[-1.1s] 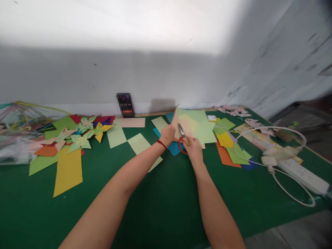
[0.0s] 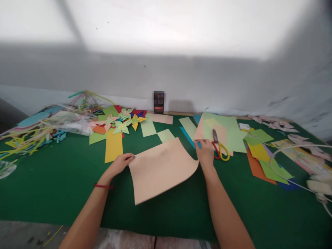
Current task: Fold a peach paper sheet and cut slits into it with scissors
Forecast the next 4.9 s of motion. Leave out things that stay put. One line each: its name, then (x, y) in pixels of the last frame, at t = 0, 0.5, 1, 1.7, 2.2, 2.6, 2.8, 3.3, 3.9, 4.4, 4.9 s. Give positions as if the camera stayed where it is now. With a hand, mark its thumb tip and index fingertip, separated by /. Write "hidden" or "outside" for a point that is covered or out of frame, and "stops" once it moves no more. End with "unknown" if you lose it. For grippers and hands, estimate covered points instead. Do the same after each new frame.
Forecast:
peach paper sheet: (162, 168) (164, 178) (164, 180) (164, 180) (164, 181) (164, 176) (163, 174) (163, 169) (166, 156) (165, 159) (161, 154)
long pale green paper strip: (166, 136) (166, 136) (168, 134) (170, 130) (168, 130) (166, 126) stops
pale green paper strip: (147, 126) (147, 126) (147, 126) (156, 121) (159, 122) (155, 118) stops
left hand: (135, 158)/(136, 161) (154, 139)/(151, 132) (171, 144)/(170, 138) (167, 132)/(162, 123) (168, 138)/(168, 136) (169, 132)/(166, 126) (168, 134)/(164, 129) (172, 133)/(169, 128) (161, 154)/(160, 144) (151, 171)/(156, 157) (151, 162)/(154, 152)
right hand: (196, 142)/(196, 141) (178, 153)/(178, 146) (178, 153)/(178, 145) unknown

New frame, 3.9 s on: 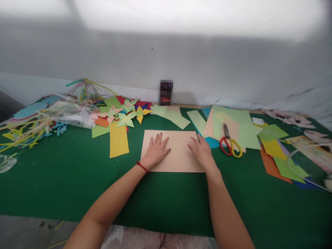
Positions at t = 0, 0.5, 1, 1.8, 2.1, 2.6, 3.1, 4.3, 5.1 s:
left hand: (170, 149)/(168, 138) (160, 166)/(164, 152) (159, 157)/(162, 146) (154, 145)/(159, 149) (147, 145)/(157, 149) (158, 155)/(153, 160) (155, 164)/(156, 163) (167, 168)/(167, 155) (163, 164)/(166, 153)
right hand: (189, 144)/(191, 138) (198, 140)/(202, 135) (175, 160)/(171, 147) (178, 162)/(172, 161) (182, 157)/(180, 158) (185, 158)/(188, 161) (188, 171)/(189, 173) (181, 150)/(184, 154) (175, 147)/(178, 149)

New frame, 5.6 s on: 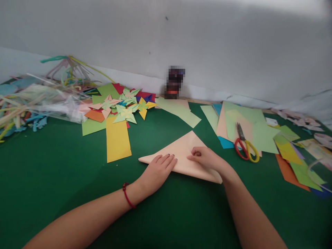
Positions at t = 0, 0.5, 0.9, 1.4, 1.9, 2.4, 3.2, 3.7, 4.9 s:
peach paper sheet: (186, 158) (185, 165) (184, 163) (184, 162) (183, 162) (183, 162) stops
left hand: (170, 168)/(177, 161) (166, 175)/(176, 171) (167, 178)/(174, 167) (171, 184)/(173, 165) (172, 186)/(174, 164) (172, 185)/(174, 164) (171, 189)/(173, 165) (171, 189)/(173, 165) unknown
right hand: (189, 156)/(195, 159) (190, 168)/(198, 170) (186, 154)/(192, 160) (184, 152)/(190, 159) (184, 149)/(193, 157) (184, 149)/(192, 157) (183, 151)/(188, 158) (180, 145)/(183, 150) (180, 145)/(184, 149)

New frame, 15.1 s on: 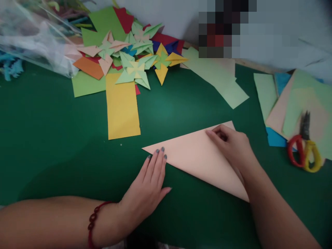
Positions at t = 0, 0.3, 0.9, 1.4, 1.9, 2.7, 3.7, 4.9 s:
left hand: (170, 188)/(165, 159) (170, 187)/(169, 158) (173, 190)/(183, 165) (175, 191)/(182, 167) (175, 190)/(181, 167) (171, 192)/(164, 157) (177, 199)/(182, 168) (189, 156)/(196, 141)

